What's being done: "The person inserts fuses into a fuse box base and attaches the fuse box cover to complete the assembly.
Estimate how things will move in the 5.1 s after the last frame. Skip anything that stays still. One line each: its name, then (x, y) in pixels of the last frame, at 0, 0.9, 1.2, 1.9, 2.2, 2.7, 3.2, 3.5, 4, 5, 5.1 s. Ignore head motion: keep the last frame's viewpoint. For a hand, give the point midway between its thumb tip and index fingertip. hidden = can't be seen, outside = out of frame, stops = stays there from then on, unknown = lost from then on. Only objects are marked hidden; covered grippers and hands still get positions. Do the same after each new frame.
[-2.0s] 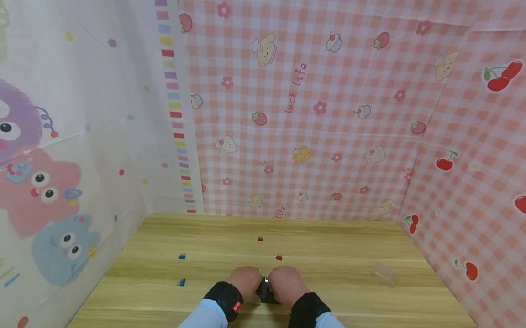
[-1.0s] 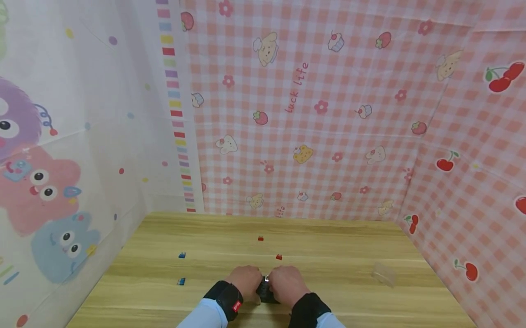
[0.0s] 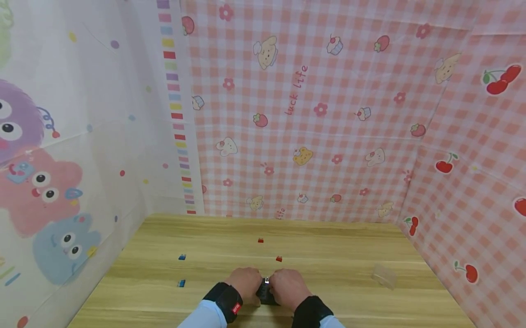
right hand: (271, 284) (270, 284) (271, 280) (282, 269) (283, 267) (281, 263) (277, 259) (275, 256) (274, 255) (279, 256) (279, 256)

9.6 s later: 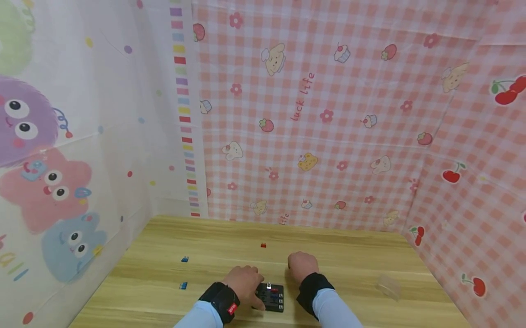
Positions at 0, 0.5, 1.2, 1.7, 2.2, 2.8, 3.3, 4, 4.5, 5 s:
red blade fuse: hidden hidden hidden hidden (287, 276) (283, 279) (281, 282) (275, 288) (274, 294) (273, 295)
right hand: (290, 262) (291, 263) (290, 267) (289, 269) (285, 271) (282, 275) (278, 278) (274, 285) (273, 289) (272, 293)

